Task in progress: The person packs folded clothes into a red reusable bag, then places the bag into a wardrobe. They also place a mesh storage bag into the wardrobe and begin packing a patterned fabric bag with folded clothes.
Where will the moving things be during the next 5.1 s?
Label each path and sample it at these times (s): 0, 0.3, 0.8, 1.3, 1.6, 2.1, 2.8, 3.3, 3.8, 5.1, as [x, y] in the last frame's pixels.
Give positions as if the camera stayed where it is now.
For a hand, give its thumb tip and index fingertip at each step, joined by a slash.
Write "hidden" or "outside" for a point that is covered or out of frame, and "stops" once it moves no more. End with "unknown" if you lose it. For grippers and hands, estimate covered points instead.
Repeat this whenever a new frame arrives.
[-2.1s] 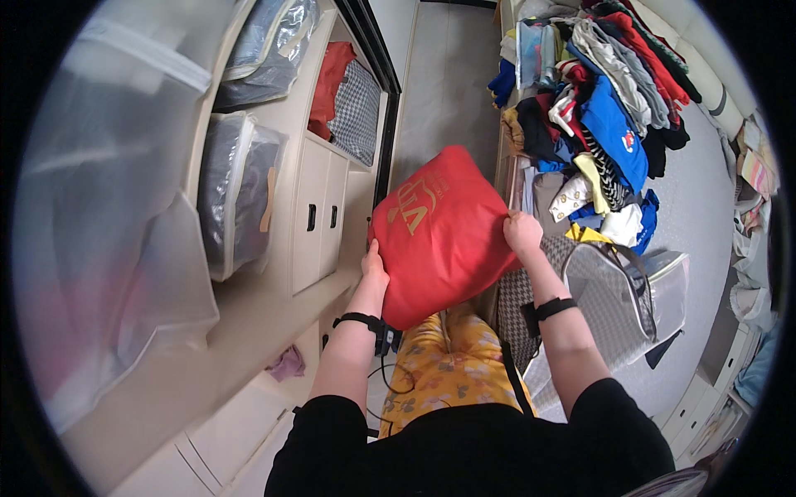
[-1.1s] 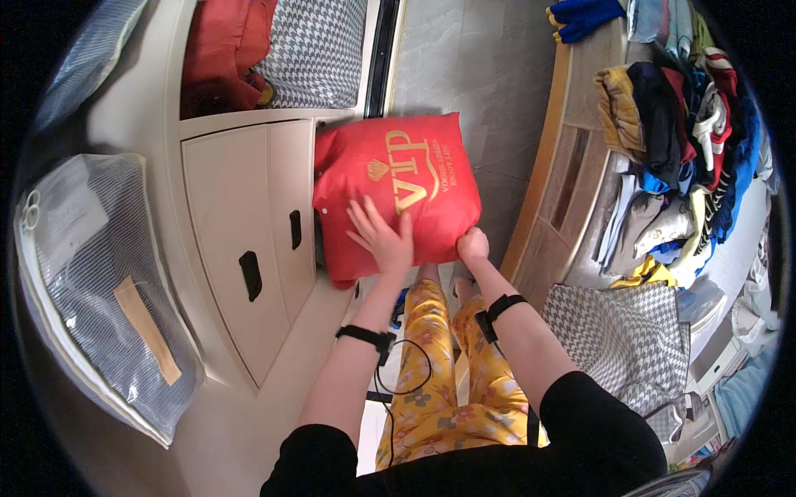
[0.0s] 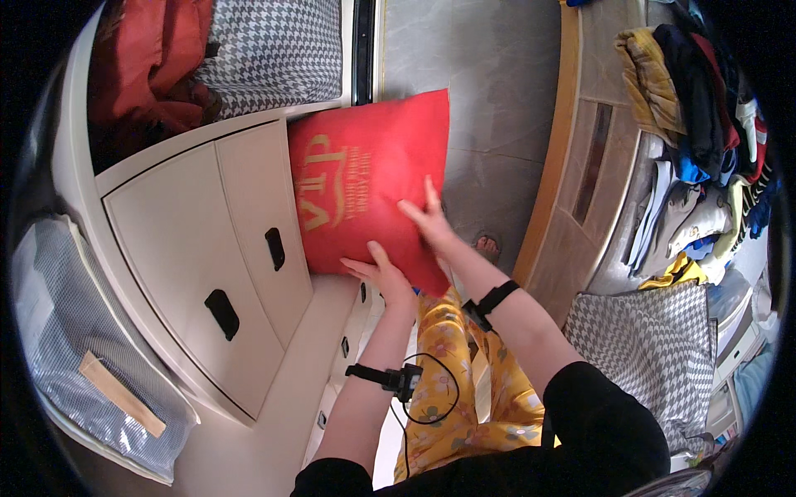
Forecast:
red VIP bag: [363, 186] [351, 184] [333, 171] [298, 160] [303, 163] [297, 192] [297, 192] [297, 192] hidden hidden
left hand: [373, 244]/[342, 261] [388, 248]/[345, 265] [360, 228]/[332, 232] [308, 235]/[297, 222] [325, 228]/[303, 233] [384, 213]/[357, 212] [448, 297]/[416, 231] unknown
right hand: [398, 205]/[426, 178] [356, 226]/[381, 181] [334, 202]/[361, 169] [272, 208]/[276, 177] [298, 197]/[293, 182] [390, 222]/[387, 214] [584, 406]/[562, 366] unknown

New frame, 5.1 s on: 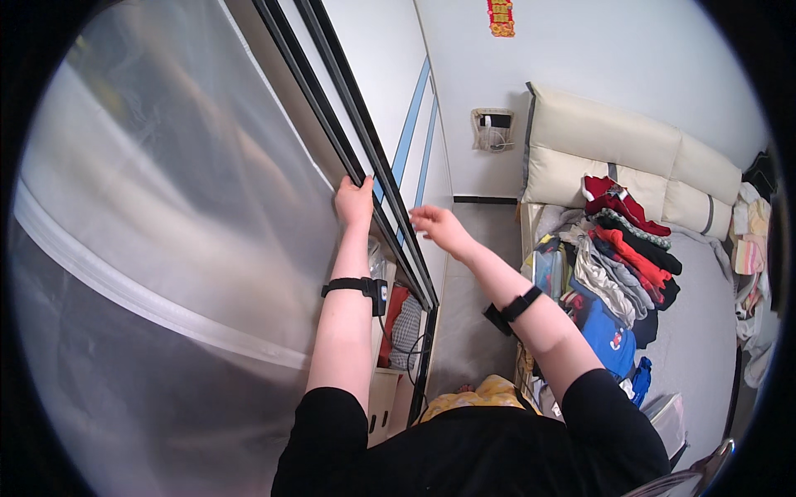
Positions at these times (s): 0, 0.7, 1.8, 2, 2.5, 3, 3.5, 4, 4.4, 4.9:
white sliding door with blue stripes: [404, 130] [416, 146] [343, 255] [325, 311] [300, 409] [278, 415] [292, 299] [312, 276] stops
white sliding door with blue stripes: [354, 155] [332, 205] [254, 377] [254, 377] [254, 377] [254, 377] [254, 377] [383, 131] [378, 138] hidden
left hand: [369, 178]/[359, 184] [340, 255]/[330, 257] [301, 421]/[302, 430] [296, 449]/[295, 456] outside [375, 459]/[365, 444] [382, 385]/[366, 359] [381, 375]/[366, 349] [380, 368]/[369, 342] [375, 358]/[365, 333]
right hand: [412, 219]/[408, 214] [374, 157]/[386, 163] [340, 367]/[332, 364] [336, 415]/[322, 412] [338, 492]/[317, 491] [358, 434]/[330, 431] [416, 205]/[417, 199] [384, 123]/[385, 126] [381, 128]/[379, 137] [384, 158]/[368, 172]

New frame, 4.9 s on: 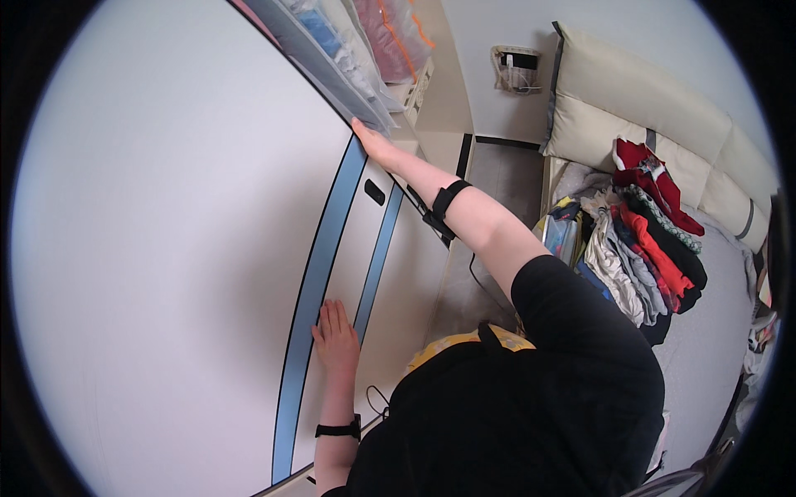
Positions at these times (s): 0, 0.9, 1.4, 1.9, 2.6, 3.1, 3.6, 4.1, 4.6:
gray houndstooth fabric bag: hidden [544, 466] [544, 466] [544, 466] [529, 496] outside outside outside outside
left hand: [347, 327]/[336, 303] [429, 324]/[433, 294] [474, 371]/[492, 350] [483, 389]/[502, 372] [528, 406]/[549, 397] [536, 415]/[555, 408] [528, 411]/[546, 402] [523, 418]/[538, 406] [516, 414]/[531, 401]
right hand: [355, 118]/[346, 131] [463, 294]/[459, 294] [551, 422]/[556, 414] outside outside outside [535, 492]/[537, 492] [592, 445]/[582, 442] [586, 449]/[583, 448]

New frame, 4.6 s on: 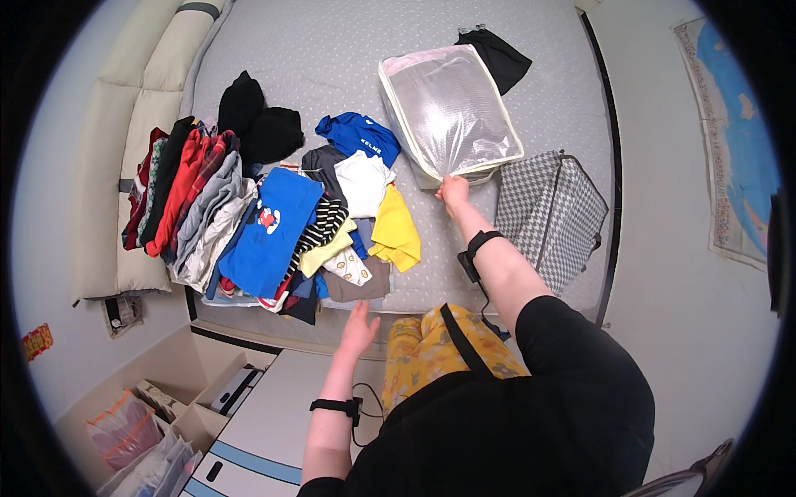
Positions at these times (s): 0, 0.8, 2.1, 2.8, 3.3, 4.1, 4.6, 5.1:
clear mesh storage bag with cream trim: [450, 114] [432, 183] [211, 400] [161, 450] [147, 442] [166, 439] [183, 432] [183, 428]
left hand: [377, 321]/[365, 300] [408, 258]/[388, 258] [246, 399]/[248, 385] [190, 447]/[189, 441] [175, 439]/[181, 436] [175, 421]/[182, 422] [222, 421]/[230, 419] [222, 412]/[239, 408]
right hand: [443, 175]/[441, 181] [481, 230]/[498, 231] [292, 322]/[293, 310] [148, 371]/[157, 375] [142, 382]/[154, 383] [173, 387]/[186, 391] [189, 414]/[199, 410] [180, 397]/[185, 386]

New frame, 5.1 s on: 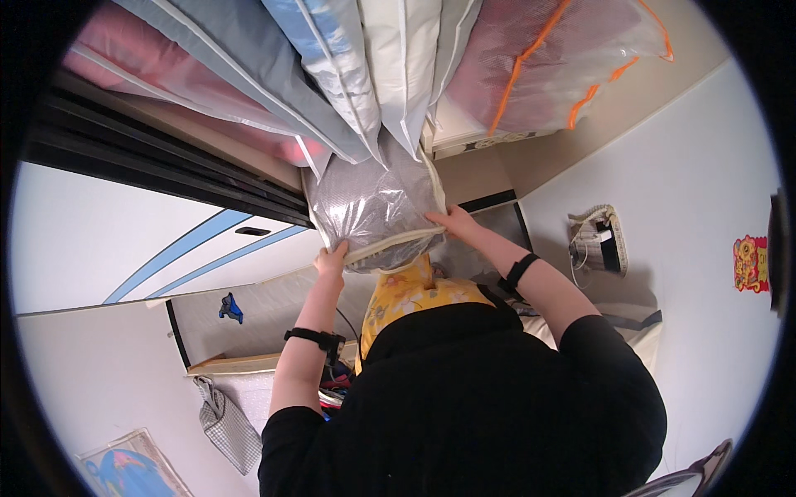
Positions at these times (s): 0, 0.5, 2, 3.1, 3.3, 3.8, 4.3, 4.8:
clear mesh storage bag with cream trim: [376, 205] [360, 183] [364, 175] [364, 175] [367, 172] [361, 147] [365, 169] hidden
left hand: [347, 241]/[335, 249] [343, 206]/[340, 201] [366, 222]/[370, 212] [364, 229]/[361, 205] [361, 208]/[371, 196] [358, 191]/[364, 179] [418, 277]/[430, 266] [391, 359]/[410, 365]
right hand: [428, 212]/[437, 215] [399, 173]/[403, 168] [475, 234]/[474, 229] [361, 239]/[377, 226] [361, 194]/[391, 184] [347, 147]/[375, 132] [420, 267]/[431, 257] [394, 424]/[402, 419]

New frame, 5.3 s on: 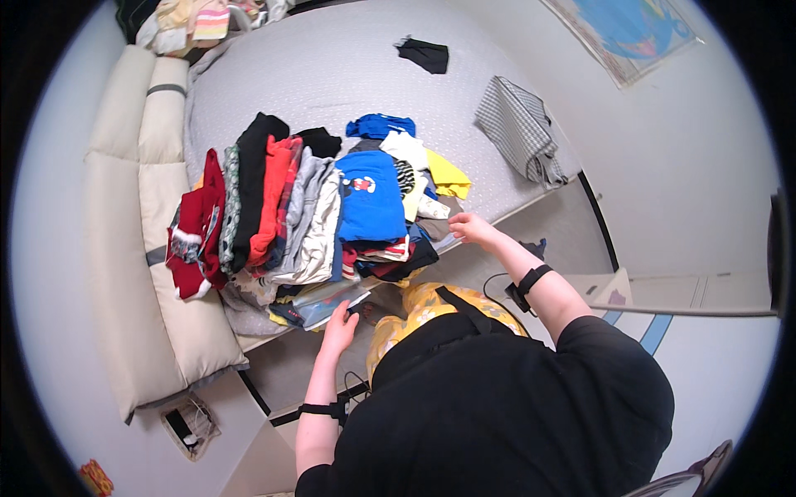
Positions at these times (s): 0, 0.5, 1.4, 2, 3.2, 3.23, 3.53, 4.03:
gray houndstooth fabric bag: [519, 130] [519, 130] [509, 116] [433, 127] [434, 112] [433, 114] [420, 123] [435, 108]
left hand: [355, 316]/[346, 299] [365, 281]/[357, 270] [472, 182]/[444, 158] [405, 129]/[400, 129] [451, 117]/[445, 104] [446, 117]/[440, 105] [410, 96]/[411, 89] [405, 105]/[412, 103]
right hand: [449, 227]/[447, 224] [499, 197]/[497, 194] [488, 135]/[482, 135] [487, 133]/[494, 119] [464, 76]/[444, 103] [459, 82]/[443, 108] [460, 108]/[460, 81] [512, 74]/[538, 67]

